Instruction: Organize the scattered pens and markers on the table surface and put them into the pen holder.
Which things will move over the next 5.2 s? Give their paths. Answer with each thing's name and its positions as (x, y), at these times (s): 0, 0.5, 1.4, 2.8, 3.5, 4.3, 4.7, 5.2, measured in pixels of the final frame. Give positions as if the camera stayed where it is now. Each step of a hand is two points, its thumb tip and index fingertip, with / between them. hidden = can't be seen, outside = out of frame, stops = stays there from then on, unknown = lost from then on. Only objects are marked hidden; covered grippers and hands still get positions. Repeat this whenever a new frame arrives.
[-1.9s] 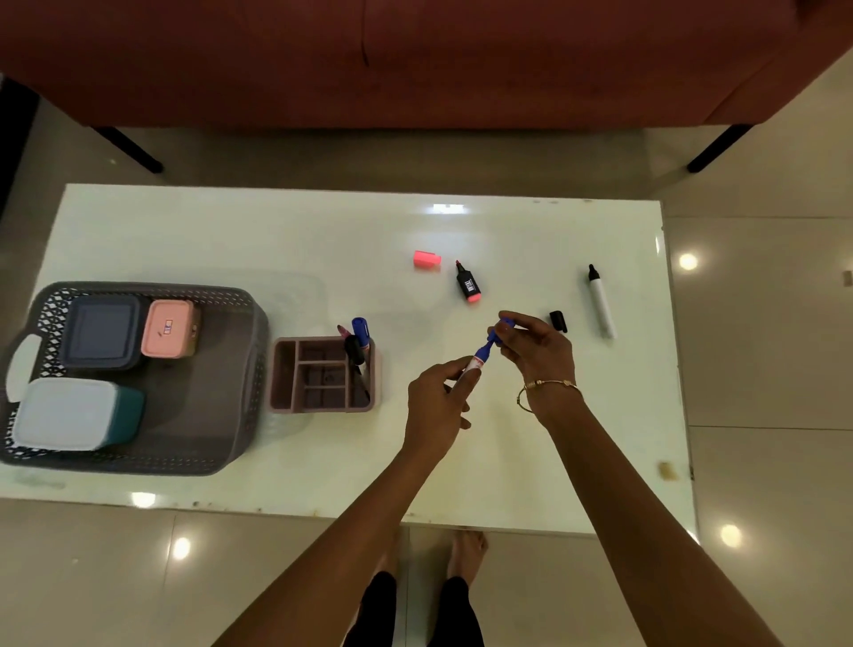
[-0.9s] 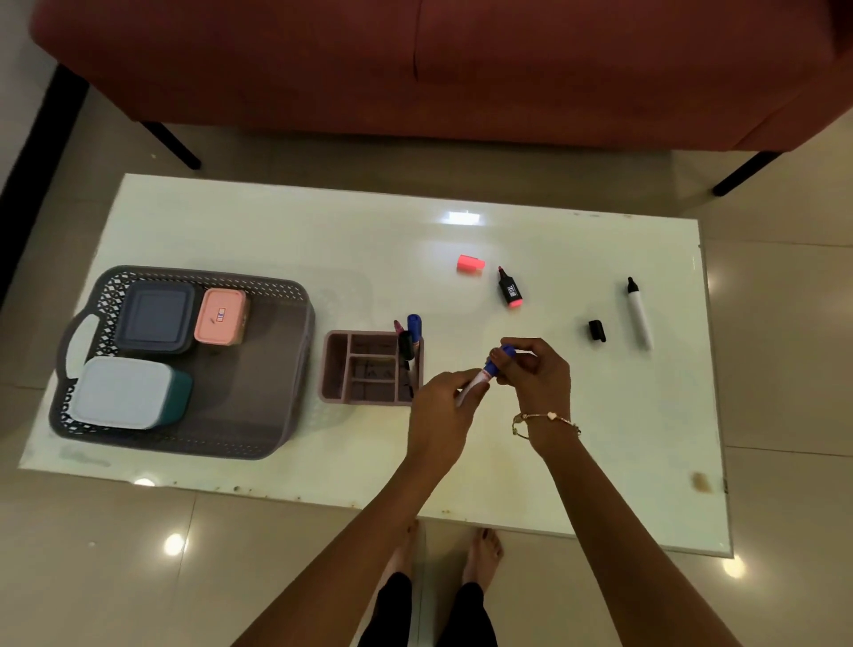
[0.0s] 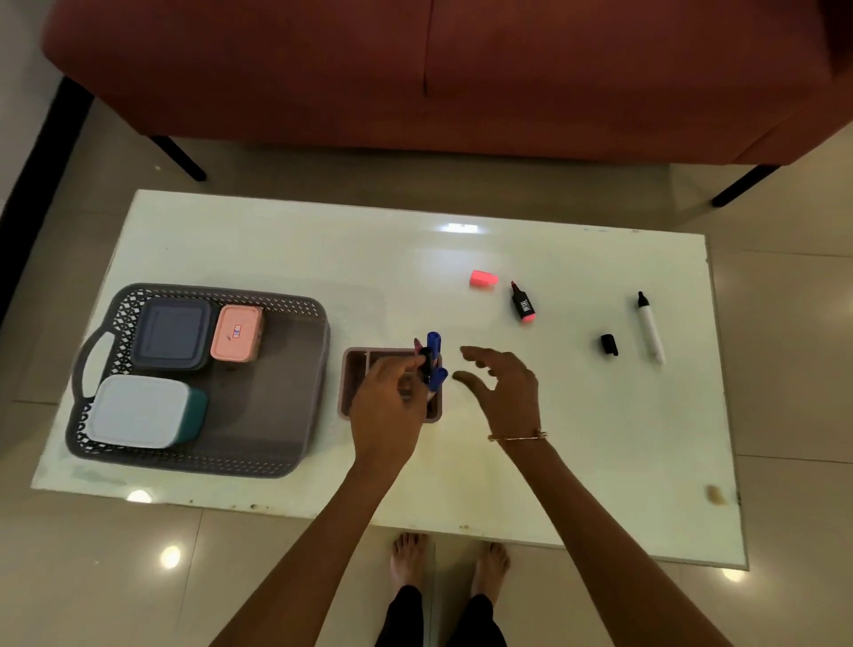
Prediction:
black and pink highlighter: (522, 303) (522, 303) (574, 330) (344, 352) (358, 373) stops
pink highlighter cap: (482, 279) (482, 279) (525, 323) (356, 347) (359, 365) (353, 361) stops
white marker with black tip: (650, 328) (650, 328) (650, 328) (650, 328) (650, 328) (652, 320) (645, 335) (611, 356)
black marker cap: (609, 345) (609, 345) (609, 345) (609, 345) (609, 345) (615, 352) (597, 333) (575, 350)
left hand: (418, 377)/(419, 359) (498, 298)/(501, 266) (535, 325)/(526, 318) (304, 356)/(309, 339) (329, 370)/(337, 353) (599, 346)/(623, 327) (601, 334)/(598, 326) (575, 349)/(575, 348)
right hand: (454, 375)/(462, 352) (516, 304)/(538, 296) (574, 335)/(571, 317) (345, 356)/(344, 344) (360, 356)/(365, 360) (639, 329)/(663, 325) (654, 344)/(659, 336) (639, 363)/(626, 355)

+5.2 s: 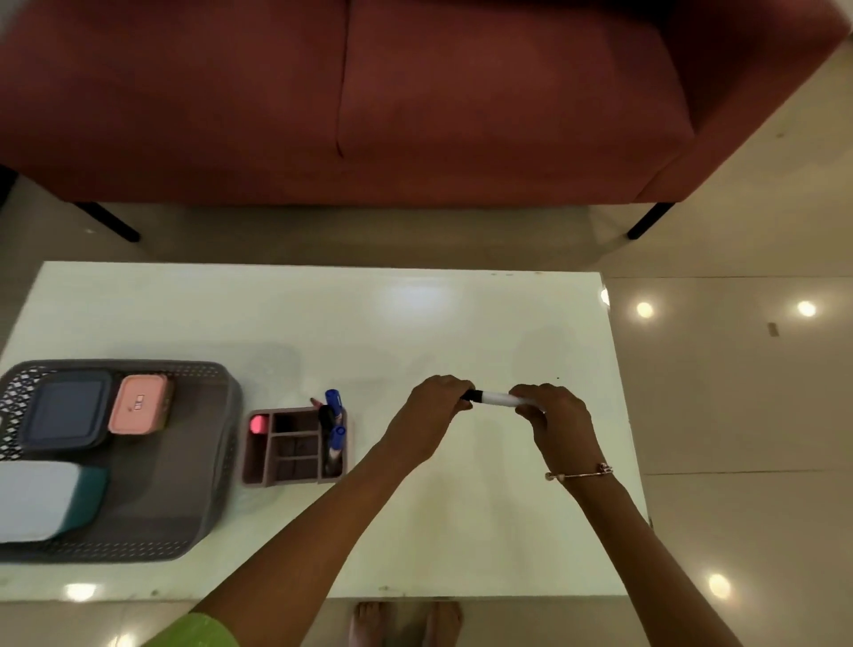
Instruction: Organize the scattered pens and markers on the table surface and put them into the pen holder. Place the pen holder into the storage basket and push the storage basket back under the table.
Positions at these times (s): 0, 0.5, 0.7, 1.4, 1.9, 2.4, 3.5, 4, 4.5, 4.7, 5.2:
white marker with blue tip: (335, 451) (335, 451) (335, 451) (335, 451) (335, 451) (317, 428) (171, 484) (171, 484) (159, 545) outside outside
blue marker cap: (337, 436) (337, 436) (337, 436) (337, 436) (337, 436) (326, 414) (186, 469) (186, 469) (172, 528) (144, 639) outside
pink highlighter cap: (259, 424) (259, 424) (259, 424) (259, 424) (259, 424) (233, 400) (97, 451) (97, 451) (73, 511) (28, 622) outside
white marker with black tip: (501, 399) (404, 462) (356, 441) (254, 452) (251, 447) (223, 428) (88, 480) (88, 480) (69, 545) outside outside
black marker cap: (469, 395) (394, 448) (353, 411) (249, 440) (243, 425) (222, 402) (75, 457) (75, 457) (56, 518) (8, 634) outside
brown compartment pen holder: (295, 446) (295, 446) (295, 446) (295, 446) (293, 447) (269, 425) (130, 479) (130, 479) (114, 540) outside outside
gray perforated storage basket: (96, 460) (96, 460) (96, 460) (96, 460) (96, 460) (96, 460) (96, 460) (155, 448) (146, 492) (120, 573) outside
left hand: (467, 395)/(469, 393) (371, 448)/(412, 411) (266, 440)/(289, 390) (209, 464)/(210, 442) (238, 457)/(243, 469) (204, 453)/(212, 459) (38, 488)/(47, 483) outside outside outside outside
right hand: (524, 404)/(512, 398) (402, 473)/(395, 464) (352, 449)/(344, 439) (245, 455)/(257, 441) (342, 447)/(352, 440) (310, 445)/(317, 437) (175, 484)/(186, 481) (199, 450)/(212, 452) (189, 513)/(199, 510) (156, 616)/(176, 606) outside

